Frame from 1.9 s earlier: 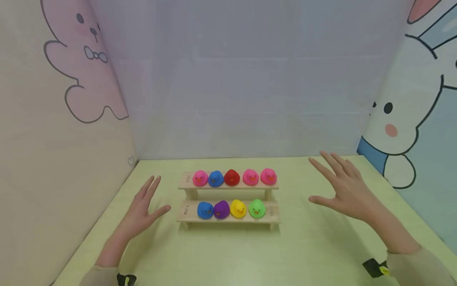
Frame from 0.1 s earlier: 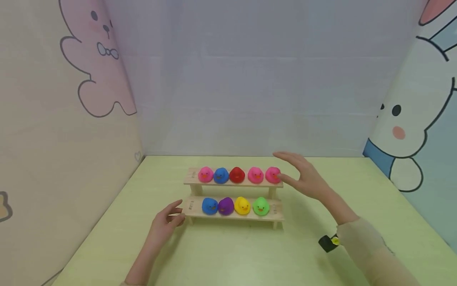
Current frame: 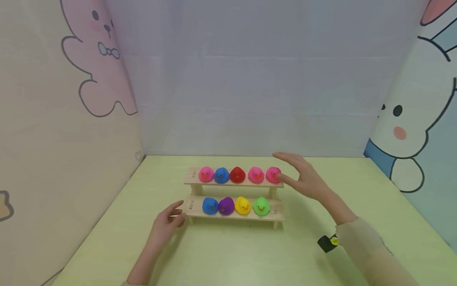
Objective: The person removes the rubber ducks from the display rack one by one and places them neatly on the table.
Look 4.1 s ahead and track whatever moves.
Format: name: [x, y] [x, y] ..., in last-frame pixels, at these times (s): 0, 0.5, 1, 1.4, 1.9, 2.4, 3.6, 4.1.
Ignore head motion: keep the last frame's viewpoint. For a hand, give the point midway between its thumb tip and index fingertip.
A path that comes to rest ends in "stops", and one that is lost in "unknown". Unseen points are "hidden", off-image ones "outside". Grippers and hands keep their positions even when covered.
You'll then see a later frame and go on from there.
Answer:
pink rubber duck: [273, 175] [273, 175] [273, 175] [274, 175] [275, 175] [282, 167] [290, 175] [289, 181]
right hand: [274, 167] [272, 169] [272, 172] [272, 174] [274, 173] [281, 165] [289, 174] [287, 180]

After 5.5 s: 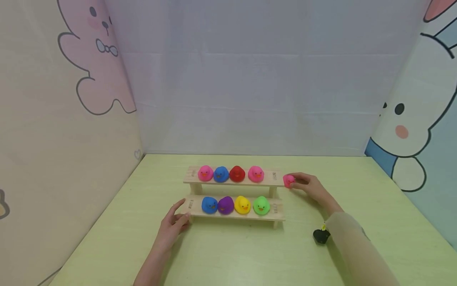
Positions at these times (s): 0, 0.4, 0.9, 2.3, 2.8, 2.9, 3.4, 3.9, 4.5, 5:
right hand: [288, 180] [288, 180] [288, 177] [258, 159] [253, 167] [253, 168] [253, 173] stops

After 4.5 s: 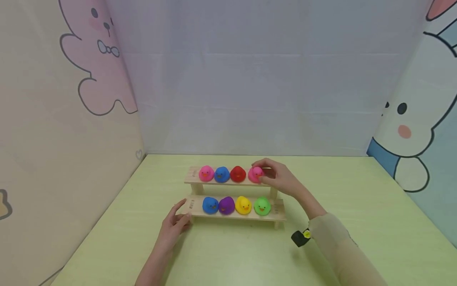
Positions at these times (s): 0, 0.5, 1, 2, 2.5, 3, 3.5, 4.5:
pink rubber duck: [256, 175] [256, 174] [256, 174] [256, 174] [278, 155] [302, 161] [310, 172] [309, 183]
right hand: [255, 174] [254, 173] [255, 174] [255, 172] [277, 156] [301, 159] [309, 171] [308, 181]

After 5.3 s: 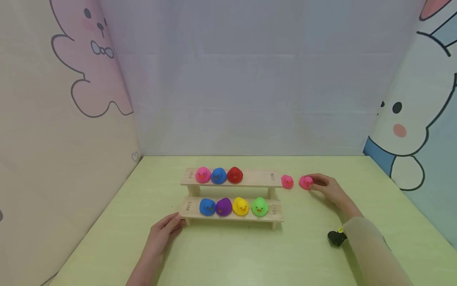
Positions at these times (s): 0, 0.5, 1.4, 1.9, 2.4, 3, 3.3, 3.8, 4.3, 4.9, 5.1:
right hand: [306, 180] [306, 180] [306, 172] [287, 154] [258, 151] [233, 166] [232, 173] stops

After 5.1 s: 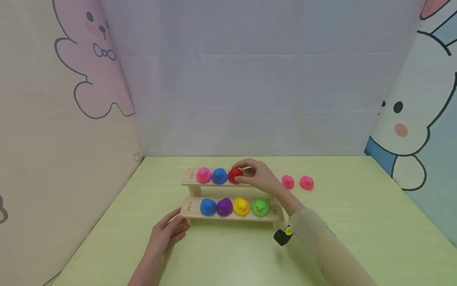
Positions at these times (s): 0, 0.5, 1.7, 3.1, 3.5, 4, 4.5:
red rubber duck: [235, 176] [235, 175] [266, 162] [316, 166] [332, 172] [334, 183] [330, 185]
right hand: [233, 174] [233, 174] [265, 161] [315, 165] [331, 170] [332, 180] [330, 183]

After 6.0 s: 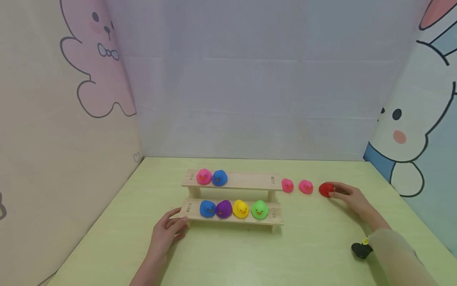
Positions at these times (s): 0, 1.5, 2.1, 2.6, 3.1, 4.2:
right hand: [327, 187] [328, 186] [325, 176] [288, 149] [240, 149] [213, 176]

